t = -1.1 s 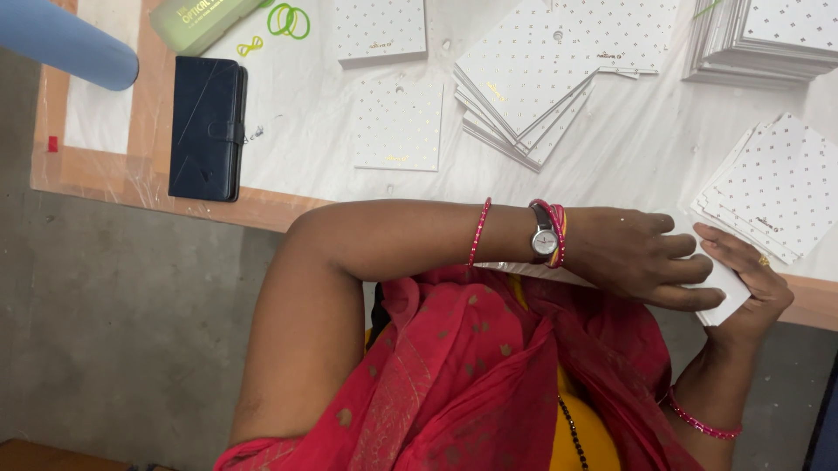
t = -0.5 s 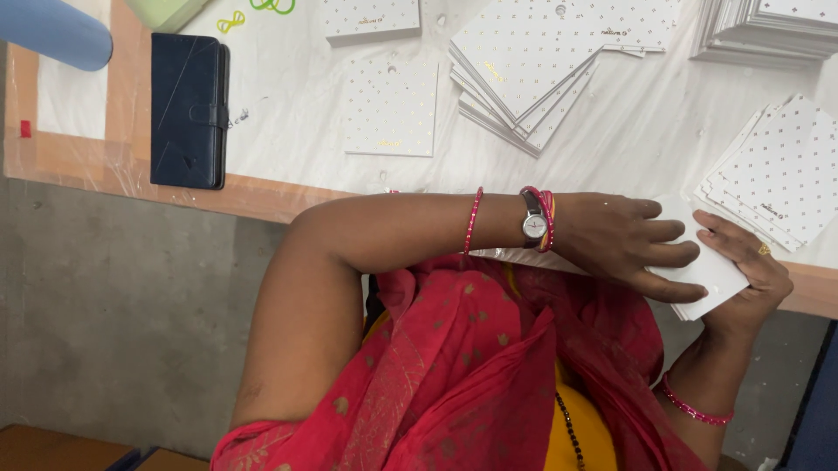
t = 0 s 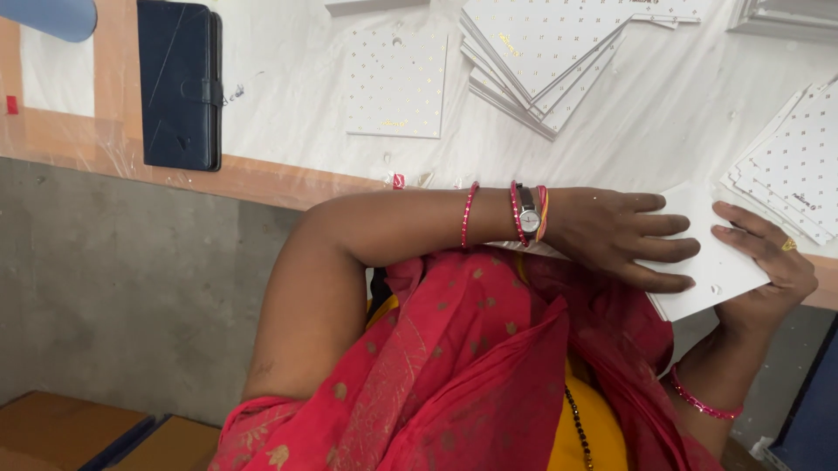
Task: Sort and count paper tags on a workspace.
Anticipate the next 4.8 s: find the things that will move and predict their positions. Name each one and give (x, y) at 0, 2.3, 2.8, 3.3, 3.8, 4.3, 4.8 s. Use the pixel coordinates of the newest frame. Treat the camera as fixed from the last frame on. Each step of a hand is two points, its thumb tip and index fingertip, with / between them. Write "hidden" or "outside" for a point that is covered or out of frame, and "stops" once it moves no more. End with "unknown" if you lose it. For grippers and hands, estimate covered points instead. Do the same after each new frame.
stack of white dotted paper tags: (700, 259) (695, 265) (695, 264) (694, 266) (706, 269) (728, 178) (694, 171)
left hand: (645, 269)/(690, 281) (651, 281)/(688, 286) (653, 282)/(690, 286) (648, 283)/(686, 288) (653, 279)/(697, 282) (673, 189)/(693, 139) (646, 186)/(661, 140)

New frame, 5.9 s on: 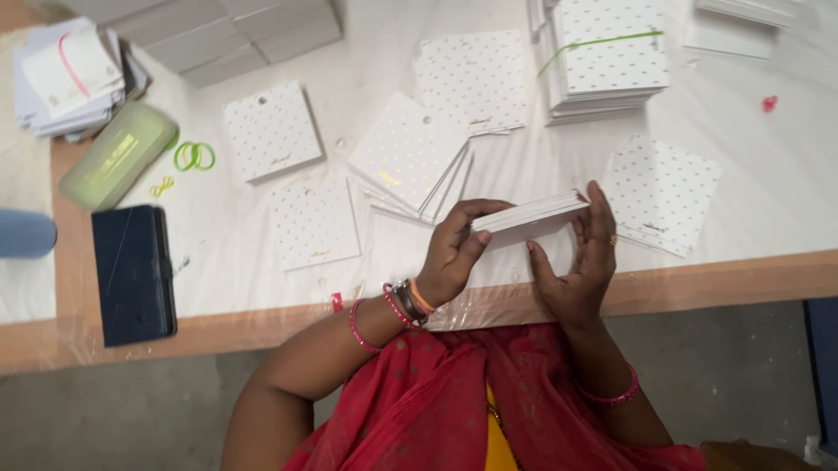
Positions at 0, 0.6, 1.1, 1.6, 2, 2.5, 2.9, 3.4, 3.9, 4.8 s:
white dotted paper tag: hidden hidden (653, 274) (672, 201) stops
white dotted paper tag: hidden hidden hidden hidden hidden hidden (536, 266) (581, 279) (545, 244) (690, 241)
left hand: (486, 232)/(500, 207) (484, 233)/(498, 209) (489, 237)/(496, 206) (486, 238)/(493, 210) (491, 240)/(494, 211) (497, 248)/(498, 209) (487, 256)/(497, 208) (493, 243)/(493, 201) (504, 259)/(506, 208) (494, 228)/(495, 193)
right hand: (531, 242)/(597, 194) (540, 245)/(596, 206) (721, 270)/(720, 282) (613, 220)/(662, 167) (536, 246)/(590, 195) (545, 246)/(597, 206) (579, 253)/(589, 249) (646, 233)/(648, 233) (585, 220)/(597, 204) (771, 237)/(759, 247)

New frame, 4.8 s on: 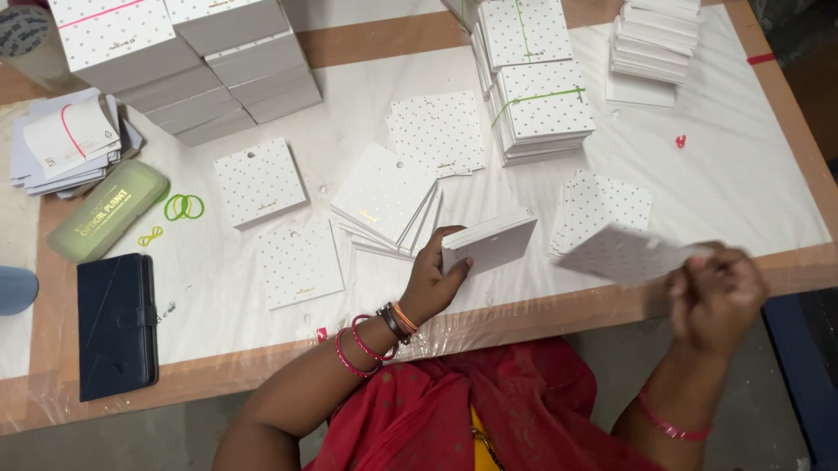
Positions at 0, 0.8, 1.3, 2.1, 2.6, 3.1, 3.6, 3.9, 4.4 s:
white dotted paper tag: (628, 255) (605, 206) (605, 206) (605, 206) (605, 206) hidden hidden hidden hidden
white dotted paper tag: hidden hidden hidden (519, 288) (633, 245) (598, 213) stops
right hand: (695, 254)/(688, 263) (556, 252)/(577, 210) (517, 260)/(548, 215) (568, 290)/(578, 292) (697, 239)/(704, 237) (527, 263)/(558, 208) (514, 270)/(537, 218) (509, 267)/(535, 218) (493, 275)/(519, 226)

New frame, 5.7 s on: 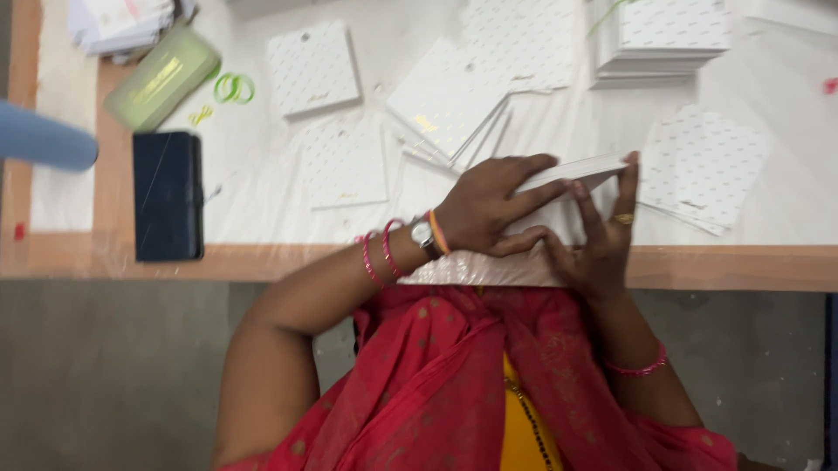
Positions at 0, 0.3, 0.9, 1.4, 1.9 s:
left hand: (543, 230)/(563, 181) (548, 221)/(572, 199) (548, 209)/(572, 192) (547, 209)/(575, 194) (559, 167)/(580, 134)
right hand: (541, 226)/(577, 182) (547, 220)/(595, 190) (550, 210)/(632, 177) (574, 191)/(600, 164) (564, 199)/(595, 160)

